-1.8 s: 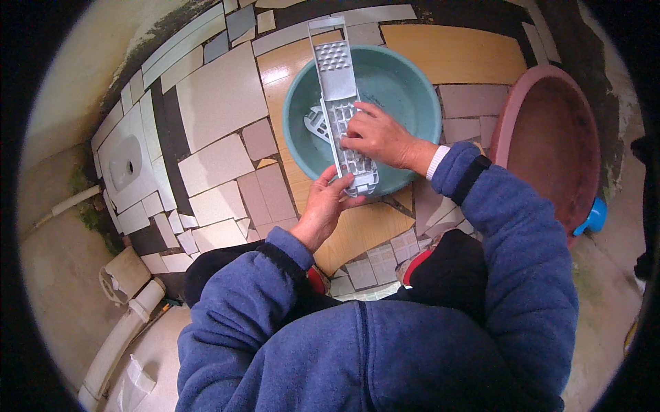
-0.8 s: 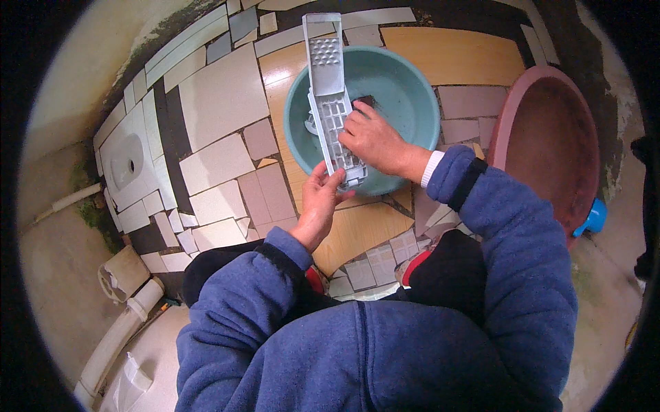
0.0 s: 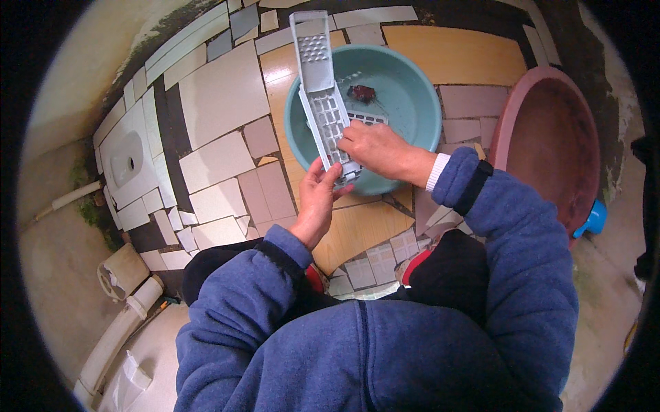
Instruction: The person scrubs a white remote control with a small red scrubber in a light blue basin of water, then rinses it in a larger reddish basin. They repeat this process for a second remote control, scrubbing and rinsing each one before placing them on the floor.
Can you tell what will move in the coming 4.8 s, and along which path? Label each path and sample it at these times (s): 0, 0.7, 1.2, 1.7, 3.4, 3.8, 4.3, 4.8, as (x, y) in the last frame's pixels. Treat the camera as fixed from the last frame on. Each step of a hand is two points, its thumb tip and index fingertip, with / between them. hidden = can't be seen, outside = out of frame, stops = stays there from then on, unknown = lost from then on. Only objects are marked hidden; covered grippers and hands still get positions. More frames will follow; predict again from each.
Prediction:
white plastic lint filter with hinged lid: (323, 101) (318, 103) (320, 101) (380, 125) (379, 132) (378, 136) (371, 128) (388, 98)
left hand: (339, 164)/(338, 154) (338, 165)/(338, 154) (341, 167)/(340, 152) (339, 180)/(346, 162) (356, 178)/(349, 180) (356, 178)/(350, 180) (354, 177)/(350, 175) (337, 141)/(322, 132)
right hand: (354, 154)/(350, 147) (386, 116)/(384, 107) (348, 130)/(349, 116) (414, 67)/(407, 56) (420, 122)/(425, 127) (417, 112)/(423, 117) (413, 106)/(420, 109) (433, 74)/(442, 81)

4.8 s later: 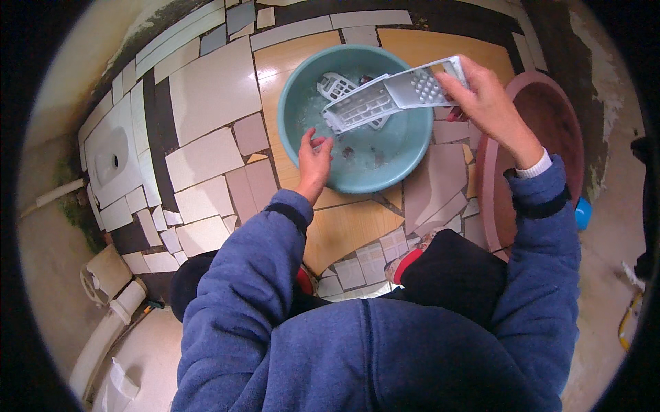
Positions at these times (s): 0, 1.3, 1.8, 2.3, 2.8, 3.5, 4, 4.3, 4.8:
white plastic lint filter with hinged lid: (391, 95) (393, 126) (383, 124) (380, 122) (377, 126) (377, 126) (365, 117) (354, 107) (366, 109)
left hand: (330, 138)/(314, 129) (353, 201)/(355, 191) (356, 205)/(366, 191) (353, 203)/(362, 190) (354, 204)/(361, 192) (354, 205)/(361, 190) (353, 198)/(359, 183) (353, 193)/(359, 175) (359, 199)/(367, 182)
right hand: (436, 74)/(442, 81) (433, 52)/(425, 57) (419, 40)/(420, 58) (412, 54)/(415, 34) (392, 87)/(383, 75) (394, 84)/(395, 73) (400, 73)/(410, 68) (390, 93)/(395, 85) (371, 127)/(364, 112)

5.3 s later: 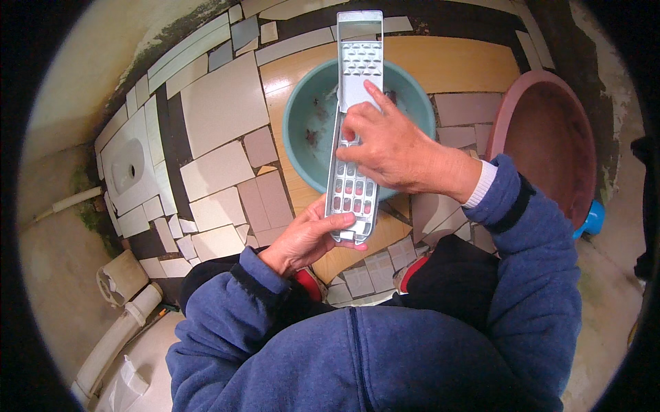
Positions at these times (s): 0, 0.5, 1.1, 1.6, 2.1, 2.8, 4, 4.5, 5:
white plastic lint filter with hinged lid: (357, 126) (370, 137) (371, 133) (369, 136) (367, 135) (367, 133) (355, 120) (350, 110) (330, 102)
left hand: (353, 215)/(363, 196) (358, 221)/(367, 204) (355, 220)/(365, 203) (354, 218)/(364, 202) (354, 216)/(364, 201) (357, 214)/(367, 197) (359, 221)/(366, 196) (357, 215)/(360, 188) (350, 210)/(354, 182)
right hand: (360, 163)/(351, 154) (372, 148)/(369, 146) (370, 145)/(363, 143) (370, 147)/(362, 144) (366, 165)/(352, 167) (366, 155)/(355, 151) (343, 188)/(342, 177) (350, 156)/(353, 147) (387, 118)/(383, 111)

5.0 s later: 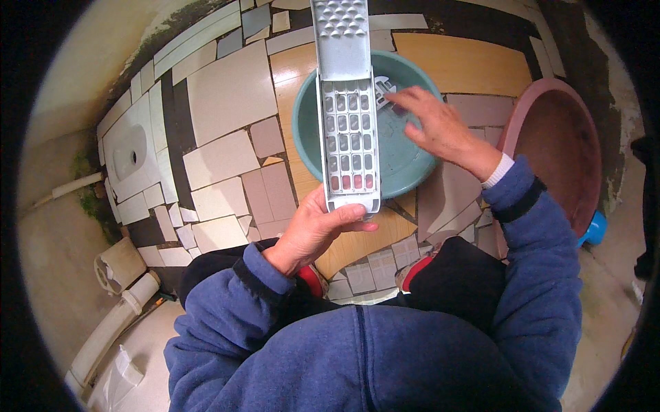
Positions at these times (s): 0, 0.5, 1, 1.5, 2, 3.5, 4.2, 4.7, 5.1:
white plastic lint filter with hinged lid: (346, 95) (348, 95) (351, 96) (351, 95) (352, 104) (351, 96) (319, 82) (315, 86) (323, 84)
left hand: (362, 207)/(366, 178) (362, 207)/(359, 178) (361, 208)/(360, 178) (361, 207)/(361, 182) (364, 209)/(363, 187) (351, 199)/(345, 174) (348, 203)/(340, 168) (349, 199)/(347, 169) (355, 200)/(354, 171)
right hand: (402, 115)/(399, 107) (382, 120)/(386, 132) (372, 160)/(362, 157) (372, 159)/(363, 160) (374, 132)/(374, 151) (373, 189)/(366, 185) (364, 202)/(358, 194) (364, 196)/(363, 191) (370, 189)/(371, 187)

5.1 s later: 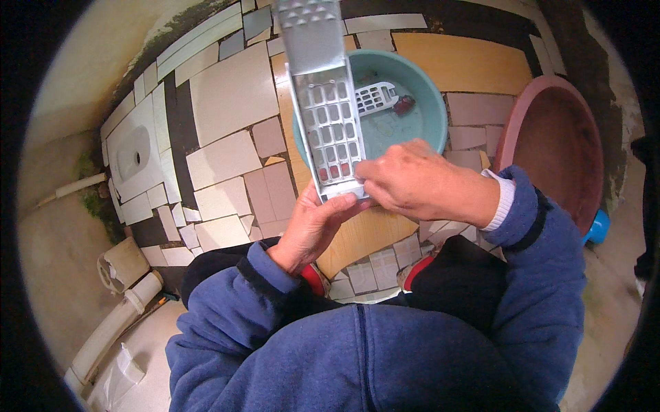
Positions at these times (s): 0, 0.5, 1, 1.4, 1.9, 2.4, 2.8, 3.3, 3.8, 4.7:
white plastic lint filter with hinged lid: (322, 82) (325, 84) (493, 61) (549, 188) (537, 173) (543, 173) (532, 167) (537, 174) (529, 164) (576, 144)
left hand: (354, 196)/(354, 168) (350, 199)/(355, 173) (377, 203)/(375, 175) (380, 178)/(379, 169) (388, 172)/(388, 165) (388, 174)/(388, 166) (384, 176)/(385, 170) (380, 177)/(382, 171) (378, 175)/(381, 170) (363, 180)/(366, 173)
right hand: (368, 184)/(370, 183) (374, 128)/(374, 114) (489, 103)/(481, 99) (540, 195)/(537, 192) (531, 184)/(526, 180) (528, 182)/(526, 177) (529, 181)/(523, 178) (528, 185)/(523, 185) (526, 178)/(520, 176) (571, 165)/(572, 167)

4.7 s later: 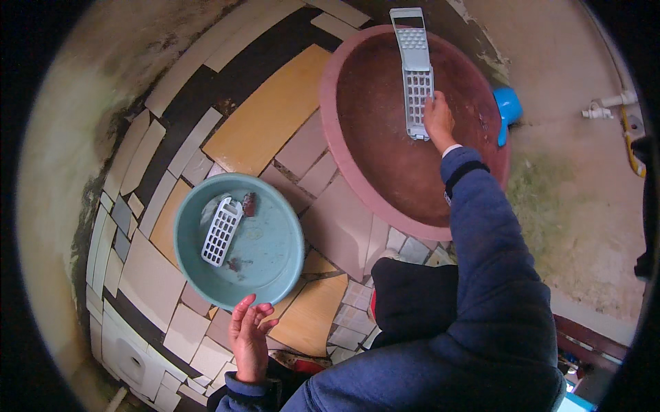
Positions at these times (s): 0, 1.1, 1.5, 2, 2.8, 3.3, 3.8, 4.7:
white plastic lint filter with hinged lid: (417, 75) (341, 47) (210, 267) (214, 300) (231, 306) (221, 308) stops
left hand: (250, 308)/(252, 297) (277, 324)/(279, 308) (210, 327)/(222, 308) (211, 332)/(217, 314) (215, 326)/(226, 310) (221, 330)/(223, 311) (229, 325)/(223, 311) (227, 326)/(223, 316)
right hand: (428, 97)/(432, 96) (354, 49)/(345, 36) (219, 263)/(203, 259) (220, 290)/(218, 284) (226, 295)/(232, 292) (219, 298)/(216, 293) (243, 313)/(218, 279) (243, 310)/(218, 287)

